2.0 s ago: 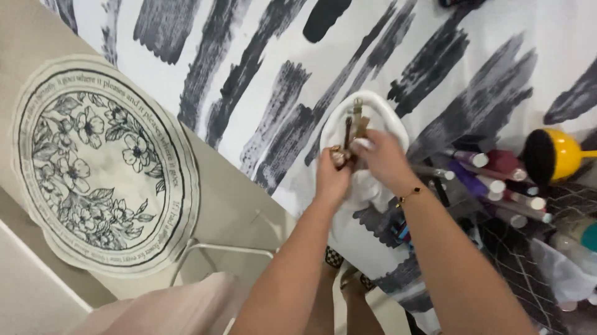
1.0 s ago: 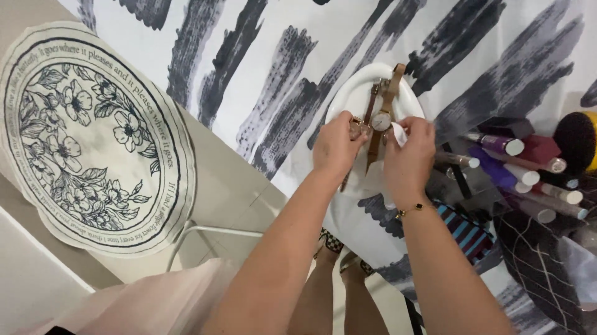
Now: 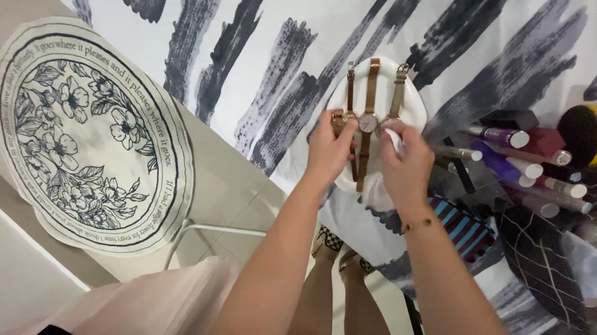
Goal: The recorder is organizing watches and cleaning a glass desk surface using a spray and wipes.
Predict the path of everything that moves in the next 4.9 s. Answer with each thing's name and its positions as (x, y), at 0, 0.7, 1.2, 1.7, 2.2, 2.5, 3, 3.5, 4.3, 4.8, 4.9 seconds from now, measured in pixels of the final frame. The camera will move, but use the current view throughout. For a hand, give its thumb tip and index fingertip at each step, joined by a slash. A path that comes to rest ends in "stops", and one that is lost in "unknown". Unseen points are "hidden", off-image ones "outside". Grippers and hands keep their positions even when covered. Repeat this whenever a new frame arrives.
small gold link-band watch: (338, 121) (354, 143) (347, 147) (341, 140) (341, 140) hidden hidden hidden hidden hidden hidden
large-faced taupe strap watch: (392, 124) (390, 146) (390, 146) (390, 146) (390, 146) hidden hidden hidden hidden hidden hidden
wrinkled white wipe: (388, 149) (363, 197) (382, 207) (382, 217) outside outside outside outside outside outside outside
left hand: (357, 121)/(348, 118) (368, 145)/(348, 143) (345, 141)/(329, 141) (366, 172)/(356, 171) outside/(486, 317) outside outside outside outside outside outside
right hand: (386, 140)/(387, 121) (363, 167)/(374, 165) (390, 179)/(404, 161) (407, 180)/(401, 180) outside outside outside outside outside outside outside

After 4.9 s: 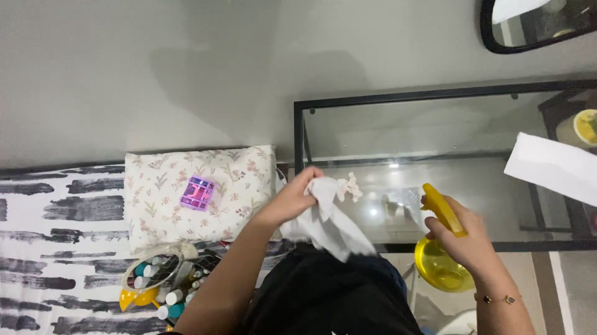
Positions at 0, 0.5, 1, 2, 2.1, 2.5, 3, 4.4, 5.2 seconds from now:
wrinkled white wipe: (328, 223) (323, 190) (461, 224) (357, 255) (329, 264) (243, 242) (235, 247) (353, 218) (430, 231)
yellow spray bottle: (445, 251) (462, 282) (564, 306) (442, 274) (378, 282) (254, 256) (230, 230) (523, 334) outside
folded white paper towel: (554, 167) (554, 167) (554, 167) (357, 166) (307, 175) (221, 190) (229, 197) stops
left hand: (321, 200)/(328, 186) (346, 210)/(348, 186) (512, 206)/(488, 197) (353, 215)/(337, 199) (316, 224)/(302, 211) (232, 228)/(223, 217) (217, 219)/(217, 216) (351, 196)/(346, 181) (432, 210)/(428, 194)
right hand: (427, 218)/(426, 201) (454, 246)/(449, 230) (540, 269)/(536, 249) (402, 238)/(364, 199) (350, 252)/(312, 215) (243, 236)/(232, 214) (232, 213)/(228, 207) (516, 296)/(509, 282) outside

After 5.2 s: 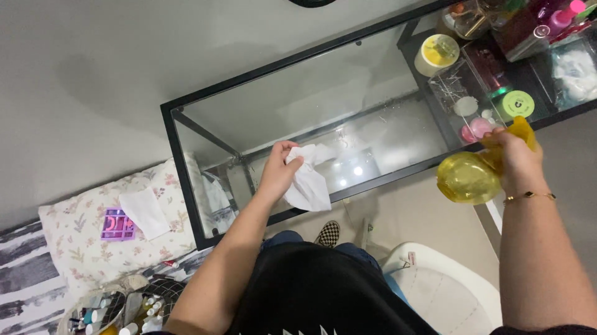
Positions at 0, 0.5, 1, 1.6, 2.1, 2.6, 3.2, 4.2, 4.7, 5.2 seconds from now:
wrinkled white wipe: (308, 179) (253, 154) (214, 181) (273, 205) (347, 276) (384, 316) (363, 284) (378, 283) (374, 287) (347, 212)
yellow spray bottle: (478, 171) (402, 216) (301, 235) (300, 242) (393, 304) (410, 326) (394, 326) (399, 305) (410, 328) (410, 328)
small crumpled used tissue: hidden hidden hidden hidden hidden (385, 307) (374, 273) hidden hidden hidden
left hand: (301, 159)/(296, 145) (235, 149)/(232, 139) (198, 175)/(196, 166) (268, 182)/(274, 173) (354, 256)/(365, 253) (393, 289)/(404, 298) (374, 260)/(384, 273) (377, 268)/(392, 267) (389, 264)/(391, 267) (298, 183)/(302, 177)
right hand: (497, 136)/(499, 129) (378, 189)/(372, 184) (276, 216)/(274, 209) (304, 212)/(307, 206) (398, 296)/(443, 309) (393, 321)/outside outside (387, 323)/(393, 331) (370, 281)/(400, 263) (356, 205)/(355, 192)

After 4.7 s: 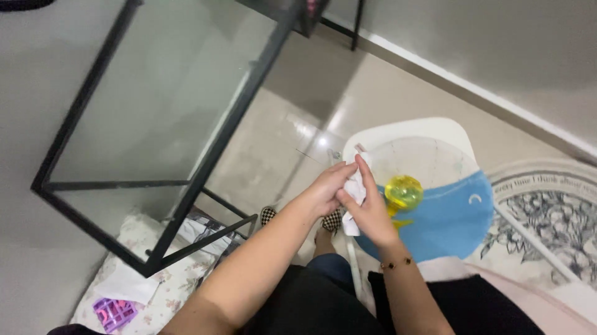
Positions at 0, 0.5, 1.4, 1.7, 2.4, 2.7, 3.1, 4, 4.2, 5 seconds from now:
wrinkled white wipe: (354, 194) (278, 151) (250, 82) (267, 14) outside (115, 129) (187, 3) (100, 97) (92, 177) (98, 107)
left hand: (355, 164)/(362, 165) (212, 162)/(216, 154) (132, 236)/(117, 233) (133, 233)/(118, 231) (132, 232)/(121, 229) (130, 230)/(119, 227) (130, 232)/(120, 230) (135, 256)/(160, 237) (135, 252)/(165, 229) (136, 280)/(166, 252)
right hand: (340, 192)/(355, 157) (279, 139)/(273, 128) (259, 113)/(242, 92) (261, 36)/(267, 24) outside (130, 148)/(114, 137) (187, 27)/(185, 15) (112, 115)/(94, 101) (121, 184)/(91, 184) (115, 124)/(103, 114)

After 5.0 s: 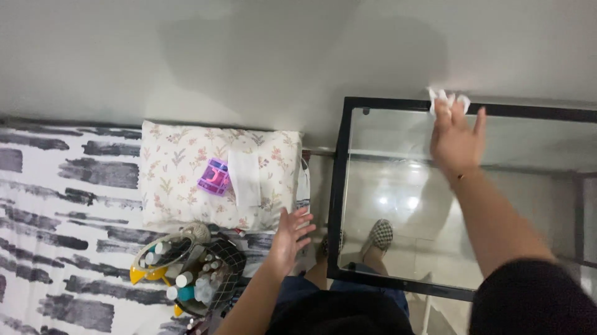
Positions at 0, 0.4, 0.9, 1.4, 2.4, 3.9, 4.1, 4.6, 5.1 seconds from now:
wrinkled white wipe: (448, 102) (353, 229) (438, 237) outside (410, 205) (356, 211) (552, 180) (385, 171) (362, 100)
left hand: (284, 208)/(309, 210) (299, 193)/(312, 192) (327, 195)/(336, 200) (316, 193)/(322, 201) (318, 197)/(322, 208) (353, 200)/(340, 166) (352, 202)/(339, 168) (356, 196)/(336, 163) (362, 193)/(346, 163)
right hand: (436, 125)/(435, 104) (374, 248)/(376, 218) (426, 254)/(430, 244) (595, 313)/outside (422, 228)/(434, 208) (365, 236)/(360, 211) (529, 208)/(538, 189) (403, 206)/(384, 175) (358, 136)/(362, 102)

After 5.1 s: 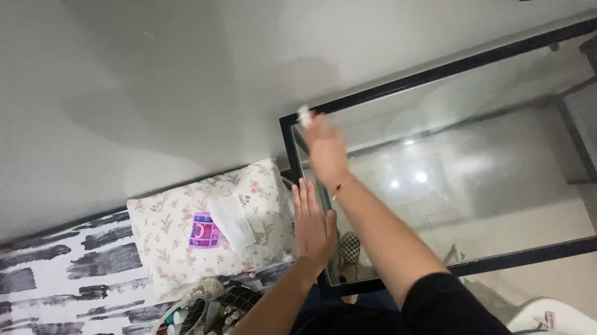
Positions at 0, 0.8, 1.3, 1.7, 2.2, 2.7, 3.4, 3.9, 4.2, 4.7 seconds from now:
wrinkled white wipe: (306, 117) (321, 181) (555, 142) (536, 156) (566, 187) (460, 229) (342, 142) (310, 125) (341, 130) (322, 136)
left hand: (331, 208)/(309, 183) (321, 209)/(306, 183) (319, 211)/(303, 186) (320, 212)/(299, 189) (321, 211)/(303, 189) (317, 199)/(294, 179) (317, 149)/(289, 131) (306, 147)/(285, 126) stops
right hand: (317, 151)/(307, 119) (334, 206)/(333, 184) (551, 164)/(554, 155) (539, 171)/(522, 170) (588, 231)/(577, 202) (467, 232)/(459, 230) (346, 152)/(340, 131) (313, 136)/(308, 120) (354, 136)/(342, 122) (337, 147)/(330, 137)

